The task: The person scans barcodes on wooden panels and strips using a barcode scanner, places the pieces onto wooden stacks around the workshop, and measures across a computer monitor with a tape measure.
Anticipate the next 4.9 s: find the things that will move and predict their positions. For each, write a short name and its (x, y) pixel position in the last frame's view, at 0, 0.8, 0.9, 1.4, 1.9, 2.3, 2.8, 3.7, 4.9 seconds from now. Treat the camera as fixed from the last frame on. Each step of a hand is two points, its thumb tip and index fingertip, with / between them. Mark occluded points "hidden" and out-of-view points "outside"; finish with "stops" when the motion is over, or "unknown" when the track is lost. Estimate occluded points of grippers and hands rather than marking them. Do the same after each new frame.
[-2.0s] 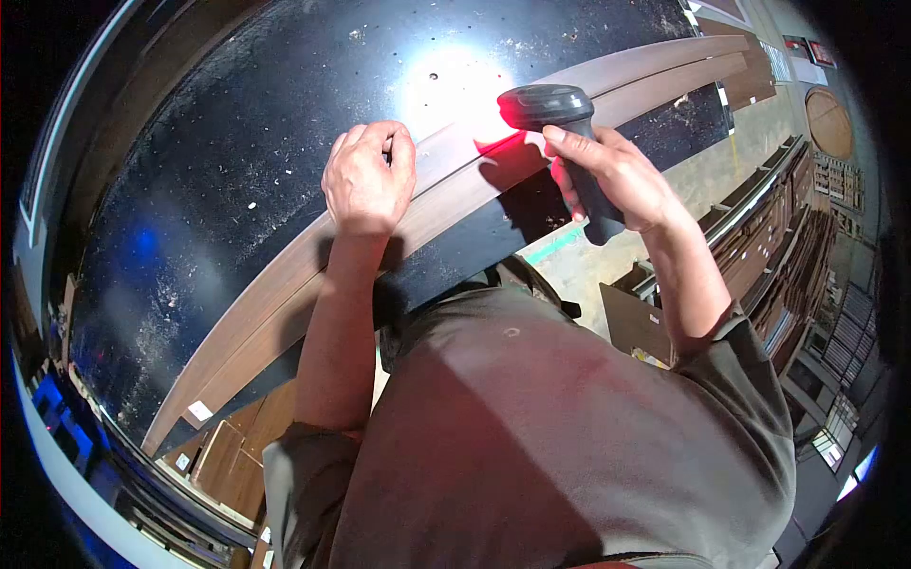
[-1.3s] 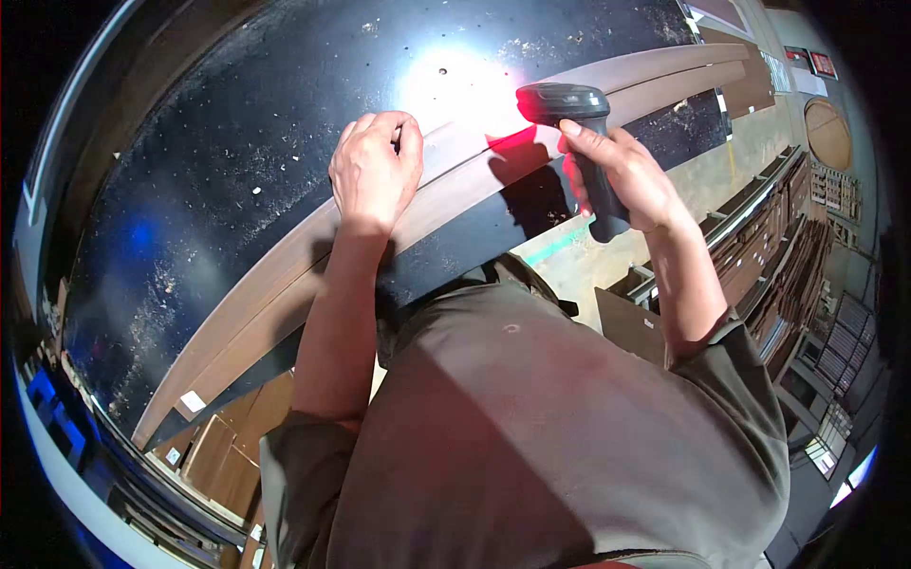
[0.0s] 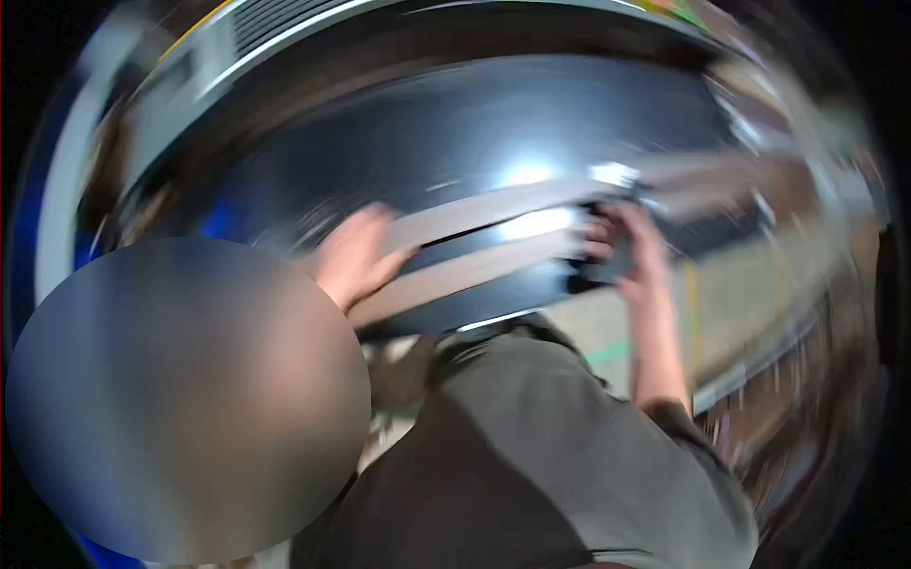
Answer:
black barcode scanner: (612, 220) (759, 197) (758, 196) (282, 562) outside (258, 550) (392, 387) (473, 366) (267, 339)
long brown wooden strip: (448, 220) (520, 316) (512, 345) (312, 499) (213, 550) (188, 565) (194, 567) (251, 543) (251, 543)
long brown wooden strip: (477, 267) (477, 267) (477, 267) (477, 267) (477, 267) (477, 267) (477, 267) (477, 267) (477, 248)
left hand: (409, 251)/(395, 221) (505, 385)/(489, 362) (483, 391)/(460, 372) (355, 468)/(338, 471) (299, 507)/(296, 513) (246, 543)/(251, 552) (235, 543)/(239, 551) (368, 382)/(350, 373) (389, 290)/(359, 259)
right hand: (622, 208)/(611, 209) (785, 185)/(774, 149) (800, 207)/(786, 150) outside/(262, 538) outside (278, 561)/(263, 549) (375, 406)/(376, 386) (465, 387)/(469, 380) (251, 321)/(259, 339)

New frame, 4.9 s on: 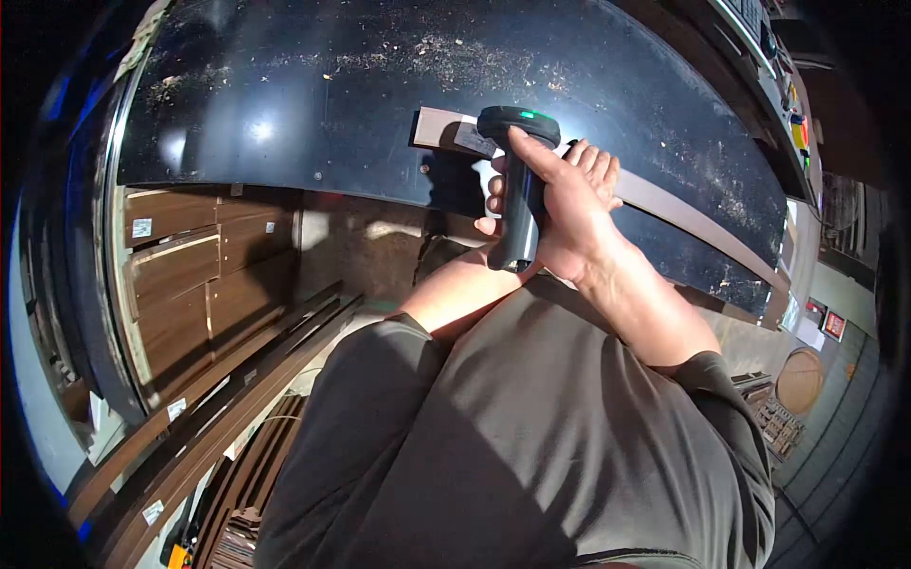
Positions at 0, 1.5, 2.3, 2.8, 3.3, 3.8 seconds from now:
black barcode scanner: (521, 164) (710, 284) (702, 242) (692, 251) stops
long brown wooden strip: (683, 216) (758, 303) (730, 197) (751, 211) (755, 218) (749, 207)
left hand: (619, 199)/(614, 155) (609, 223)/(585, 213) (544, 130)/(553, 92) (641, 148)/(642, 115) (644, 152)/(643, 117) (648, 155)/(647, 119)
right hand: (524, 129)/(481, 154) (720, 284)/(706, 262) (698, 259)/(711, 238) (687, 260)/(708, 244) stops

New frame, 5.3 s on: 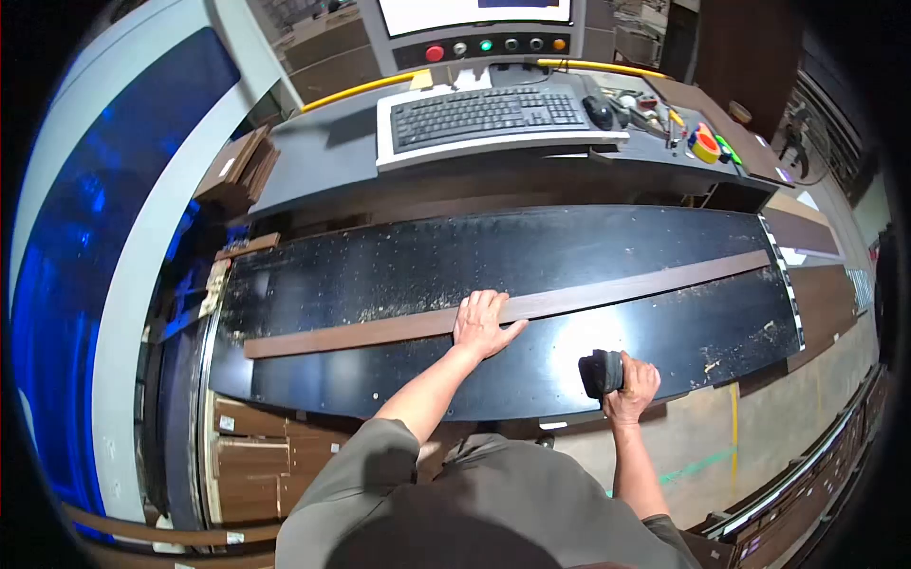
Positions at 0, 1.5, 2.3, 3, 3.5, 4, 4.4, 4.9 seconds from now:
long brown wooden strip: (534, 306) (574, 300) (579, 299) (524, 308) (523, 307) (590, 295) stops

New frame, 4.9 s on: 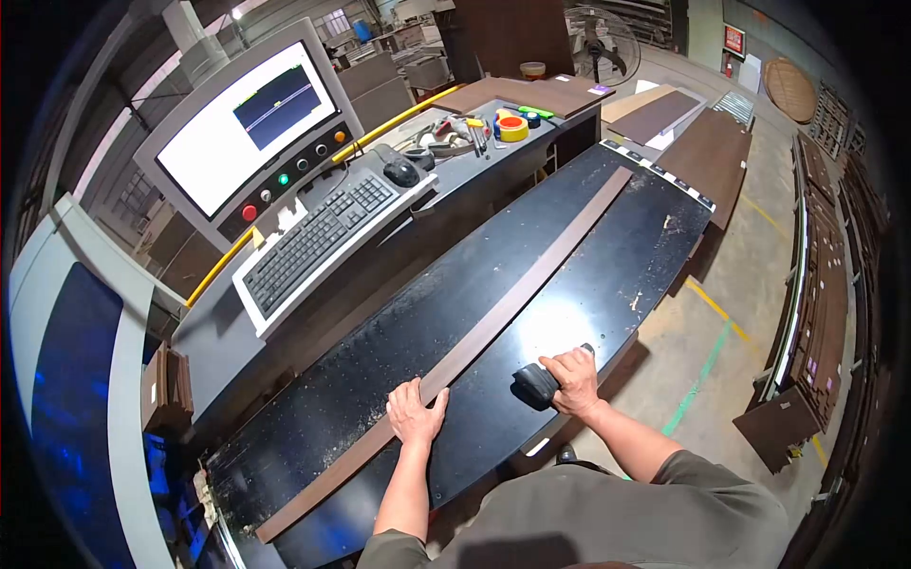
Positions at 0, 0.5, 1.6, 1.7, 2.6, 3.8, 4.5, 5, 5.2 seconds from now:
long brown wooden strip: (478, 337) (456, 357) (510, 305) (510, 304) (499, 317) (490, 326) stops

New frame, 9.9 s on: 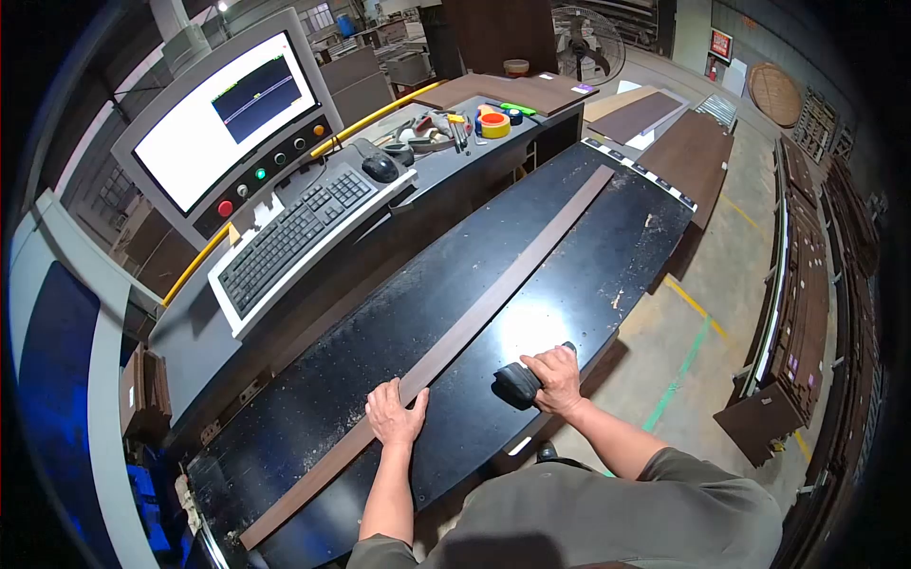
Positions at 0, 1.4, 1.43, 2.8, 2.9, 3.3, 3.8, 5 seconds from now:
long brown wooden strip: (463, 330) (459, 334) (459, 335) (458, 335) (457, 337) (455, 338) (453, 341) (407, 385)
right hand: (539, 380)/(525, 358) (539, 380)/(525, 357) (537, 380)/(525, 358) (539, 380)/(525, 360) (539, 380)/(525, 359) (538, 379)/(525, 358) (535, 378)/(524, 359) (511, 385)/(517, 358)

